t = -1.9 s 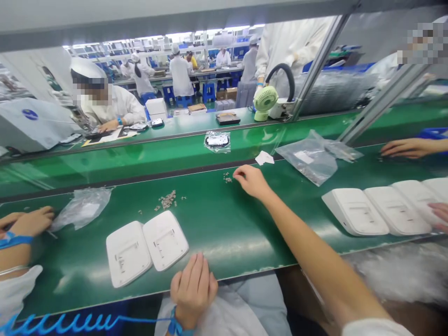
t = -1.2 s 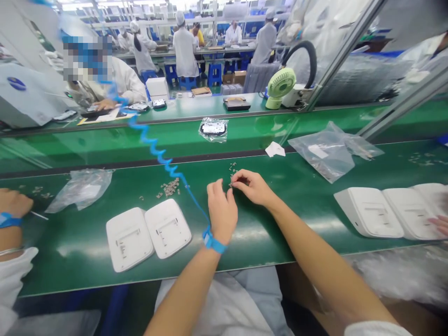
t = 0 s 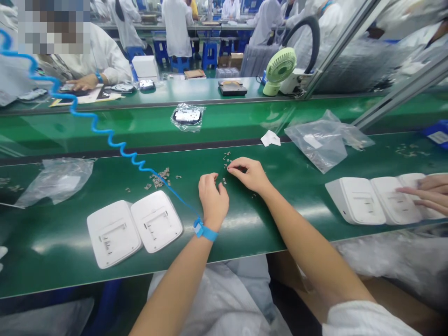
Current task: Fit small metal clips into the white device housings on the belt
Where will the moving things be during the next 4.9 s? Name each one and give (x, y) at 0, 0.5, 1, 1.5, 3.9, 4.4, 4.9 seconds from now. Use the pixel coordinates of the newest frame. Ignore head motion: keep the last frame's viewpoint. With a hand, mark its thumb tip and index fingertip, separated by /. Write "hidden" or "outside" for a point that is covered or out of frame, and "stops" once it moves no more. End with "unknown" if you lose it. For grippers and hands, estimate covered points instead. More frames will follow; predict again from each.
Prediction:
white plastic device housing: (157, 220) (157, 220) (157, 220) (157, 220) hidden hidden (210, 210)
left hand: (219, 185)/(221, 177) (236, 178)/(232, 167) (238, 169)/(233, 159) (235, 171)/(237, 160) unknown
right hand: (229, 170)/(229, 172) (234, 163)/(230, 164) (235, 157)/(232, 158) (239, 161)/(233, 157) unknown

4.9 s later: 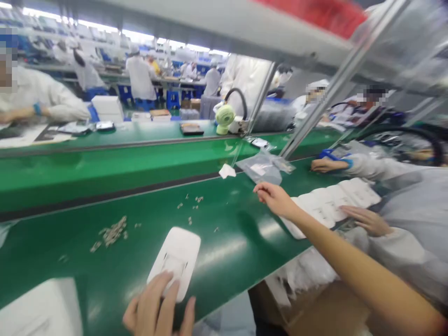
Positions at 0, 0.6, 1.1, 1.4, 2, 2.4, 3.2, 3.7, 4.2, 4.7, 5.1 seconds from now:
white plastic device housing: (175, 263) (176, 262) (176, 262) (176, 262) (176, 262) (176, 262) (177, 278) (182, 272) (177, 272) (179, 261) (178, 263)
small metal clip: hidden (205, 273) (181, 292) (176, 319) (180, 288) (177, 299) hidden hidden hidden hidden hidden
left hand: (186, 291)/(185, 280) (201, 286)/(206, 286) (171, 289)/(183, 283) (169, 284)/(177, 290) (171, 299)/(168, 309) (176, 307)/(185, 315) (153, 281)/(158, 277) (156, 280)/(157, 282) (160, 275)/(156, 282) (162, 274)/(157, 283) (163, 273)/(160, 281)
right hand: (258, 191)/(254, 193) (209, 271)/(205, 273) (193, 291)/(187, 306) (182, 312)/(173, 332) (180, 284)/(182, 283) (175, 306)/(177, 299) (162, 268)/(168, 269) (166, 260)/(168, 263) (166, 267)/(168, 269) unknown

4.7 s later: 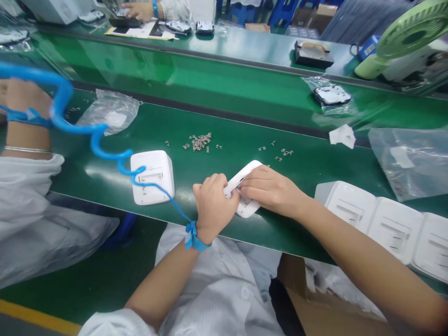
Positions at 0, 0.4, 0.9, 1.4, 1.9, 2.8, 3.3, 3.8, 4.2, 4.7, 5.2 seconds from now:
white plastic device housing: (244, 189) (245, 190) (246, 192) (245, 189) (226, 187) (189, 182) stops
white plastic device housing: (346, 205) (346, 205) (346, 205) (347, 206) (347, 208) (298, 216) (292, 224) stops
left hand: (229, 189)/(226, 193) (229, 189)/(228, 193) (227, 184)/(231, 174) (239, 156)/(228, 139) (217, 188)/(214, 172) (224, 202)/(220, 178) (296, 249)/(293, 223) (297, 248)/(300, 224) (300, 250)/(299, 221) (296, 248)/(299, 224) (274, 245)/(281, 227)

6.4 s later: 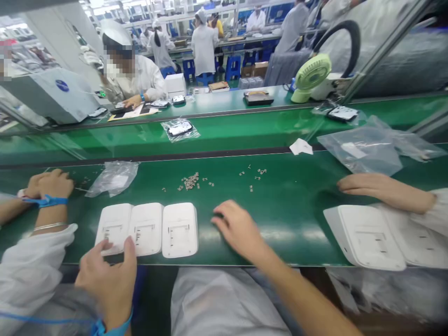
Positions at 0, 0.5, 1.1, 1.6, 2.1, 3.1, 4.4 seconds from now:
white plastic device housing: (180, 230) (180, 230) (180, 230) (180, 230) (180, 230) (209, 231) (211, 236)
white plastic device housing: (364, 236) (364, 236) (320, 222) (291, 240) stops
left hand: (131, 240)/(113, 240) (244, 241)/(246, 238) (301, 241)/(313, 231) (293, 254)/(288, 235) (178, 245)/(169, 241) (195, 244)/(201, 227) (196, 230)/(199, 226)
right hand: (216, 216)/(214, 214) (255, 185)/(252, 189) (335, 239)/(324, 234) unknown

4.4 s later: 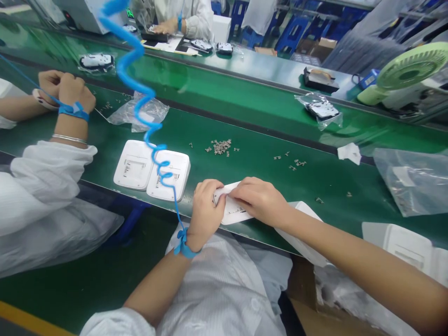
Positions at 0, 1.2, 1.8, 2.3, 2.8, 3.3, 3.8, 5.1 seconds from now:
white plastic device housing: (234, 203) (208, 191) (205, 182) stops
white plastic device housing: (305, 233) (305, 233) (266, 214) (245, 198) (242, 197) stops
left hand: (221, 193)/(226, 190) (198, 197)/(193, 187) (260, 214)/(257, 201) (240, 204)/(232, 191) (232, 201)/(230, 194) (228, 201)/(228, 196) (228, 200)/(227, 196) (347, 244)/(356, 241)
right hand: (234, 196)/(232, 201) (340, 200)/(337, 194) (322, 208)/(320, 208) (349, 189)/(342, 187) (324, 179)/(319, 179) (236, 152)/(237, 151) (241, 141)/(242, 151) (405, 252)/(406, 247)

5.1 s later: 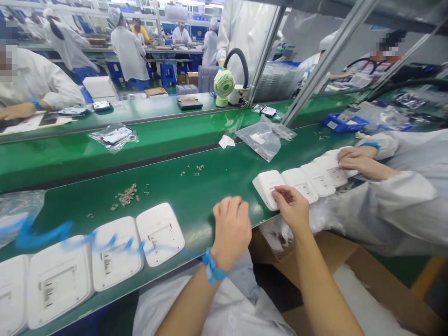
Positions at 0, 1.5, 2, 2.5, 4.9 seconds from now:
white plastic device housing: (270, 189) (232, 215) (230, 214) (228, 214) (141, 237)
white plastic device housing: (300, 184) (300, 184) (300, 184) (300, 184) (253, 201)
left hand: (243, 214)/(247, 207) (226, 238)/(231, 221) (226, 238)/(231, 221) (226, 239)/(232, 222) (177, 252)/(168, 243)
right hand: (273, 192)/(273, 187) (243, 212)/(238, 212) (243, 213)/(238, 209) (243, 214)/(239, 213) (240, 212)/(246, 198)

